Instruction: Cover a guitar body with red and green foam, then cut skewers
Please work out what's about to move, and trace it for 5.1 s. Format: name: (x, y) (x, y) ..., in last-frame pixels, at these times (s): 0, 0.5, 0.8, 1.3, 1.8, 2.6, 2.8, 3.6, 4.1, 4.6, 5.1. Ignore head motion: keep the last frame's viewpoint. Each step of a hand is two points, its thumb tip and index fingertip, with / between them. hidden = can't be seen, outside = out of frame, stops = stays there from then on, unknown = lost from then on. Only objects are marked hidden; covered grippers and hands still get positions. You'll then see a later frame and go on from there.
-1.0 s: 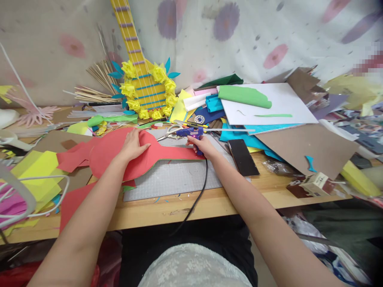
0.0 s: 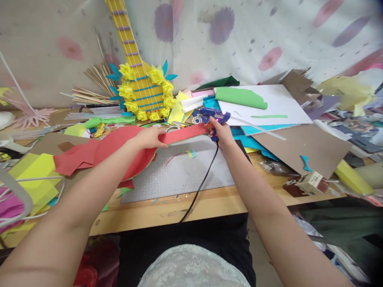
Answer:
blue hot glue gun: (215, 118) (201, 129) (198, 133) (198, 134) (197, 136) (186, 139) (180, 140) (172, 138) (173, 138) (176, 139) (180, 140)
red and green foam-covered guitar body: (135, 155) (141, 149) (139, 155) stops
left hand: (167, 147)/(166, 135) (163, 127)/(163, 121) (155, 145)/(162, 139) (155, 144)/(164, 144) (156, 144)/(162, 143) (164, 141)/(163, 141) (164, 140)/(163, 140) (162, 136)/(163, 139) (152, 135)/(153, 130) stops
right hand: (210, 116)/(209, 124) (193, 132)/(194, 138) (191, 137)/(192, 142) (191, 137)/(191, 143) (190, 138)/(190, 144) (181, 145)/(185, 149) (174, 146)/(177, 146) (166, 144)/(171, 144) (167, 143)/(169, 141) (171, 145)/(172, 141) (175, 146)/(174, 143)

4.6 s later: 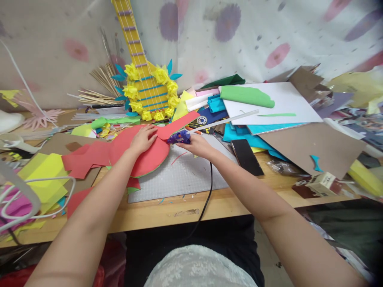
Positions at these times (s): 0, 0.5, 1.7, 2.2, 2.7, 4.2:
blue hot glue gun: (181, 138) (185, 139) (208, 135) (209, 136) (209, 135) (214, 128)
red and green foam-covered guitar body: (145, 153) (146, 153) (146, 152) (146, 151) (147, 151) (172, 164)
left hand: (156, 135)/(158, 130) (156, 135)/(158, 130) (173, 151)/(163, 127) (171, 142)/(160, 127) (160, 133)/(155, 121) (163, 136)/(157, 133)
right hand: (176, 144)/(177, 140) (180, 145)/(180, 142) (203, 136)/(202, 144) (204, 137)/(203, 144) (204, 137)/(202, 143) (210, 128)/(207, 136)

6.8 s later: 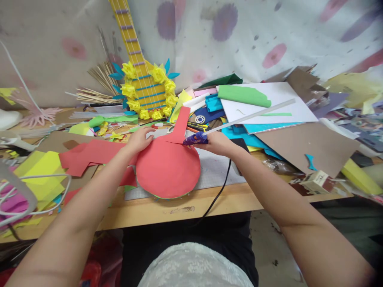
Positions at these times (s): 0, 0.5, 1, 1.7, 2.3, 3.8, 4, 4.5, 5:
blue hot glue gun: (198, 139) (187, 136) (177, 133) (168, 132) (212, 131) (215, 136) stops
left hand: (153, 136)/(156, 131) (149, 138)/(151, 133) (148, 140)/(150, 136) (146, 140)/(151, 136) (154, 132)/(154, 133) (173, 149)/(175, 140) (174, 150)/(177, 142) (174, 150)/(175, 140) (166, 147)/(166, 144)

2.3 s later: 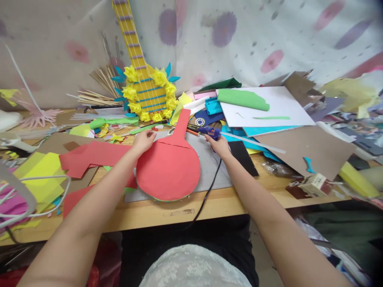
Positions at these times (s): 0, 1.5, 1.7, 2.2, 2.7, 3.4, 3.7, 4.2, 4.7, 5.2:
left hand: (155, 134)/(155, 135) (173, 151)/(175, 142) (174, 152)/(177, 144) (174, 152)/(175, 142) (166, 149)/(167, 146) (161, 150)/(163, 134) (158, 149)/(159, 132) (160, 152)/(168, 137) (161, 154)/(172, 138) (158, 153)/(163, 142)
right hand: (205, 135)/(208, 140) (179, 153)/(175, 142) (182, 154)/(177, 145) (183, 155)/(179, 143) (191, 148)/(185, 148) (192, 151)/(186, 144) (193, 151)/(188, 146) (191, 153)/(184, 143) (192, 154)/(183, 145) (194, 151)/(190, 144)

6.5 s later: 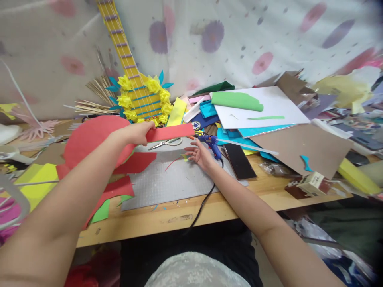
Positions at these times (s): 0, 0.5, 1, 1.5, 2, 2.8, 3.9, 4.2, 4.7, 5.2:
red and green foam-covered guitar body: (105, 140) (109, 135) (97, 134) (83, 117) (88, 123) (77, 121) (70, 133) (65, 136) (67, 128) (70, 123)
left hand: (146, 144)/(155, 132) (141, 146)/(144, 134) (155, 147)/(154, 148) (152, 150)/(151, 150) (149, 150)/(145, 150) (151, 149)/(154, 147) (143, 147)/(142, 150) (146, 148)/(144, 148) (144, 149)/(138, 151) (146, 149)/(140, 149)
right hand: (195, 139)/(192, 143) (178, 154)/(182, 146) (168, 157)/(172, 148) (168, 153)/(168, 153) (173, 146)/(172, 146) (157, 153)/(151, 149) (164, 153)/(159, 152) (161, 151)/(155, 152) (160, 158)/(155, 154) (175, 152)/(174, 155)

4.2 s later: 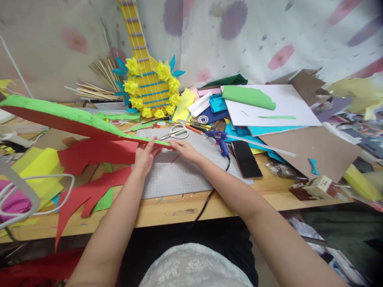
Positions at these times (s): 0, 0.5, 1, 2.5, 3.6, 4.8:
blue hot glue gun: (220, 137) (220, 137) (220, 137) (181, 130) (161, 124) (168, 133)
red and green foam-covered guitar body: (69, 119) (70, 110) (73, 105) (103, 98) (125, 102) (127, 102)
left hand: (154, 138)/(150, 139) (151, 139)/(144, 141) (152, 140)/(146, 140) (131, 137)/(146, 143) (141, 137)/(152, 146) (142, 139)/(154, 146)
right hand: (169, 143)/(162, 144) (167, 150)/(161, 146) (183, 146)/(180, 148) (174, 137)/(176, 143) (154, 130)/(163, 135) (163, 141)/(174, 145)

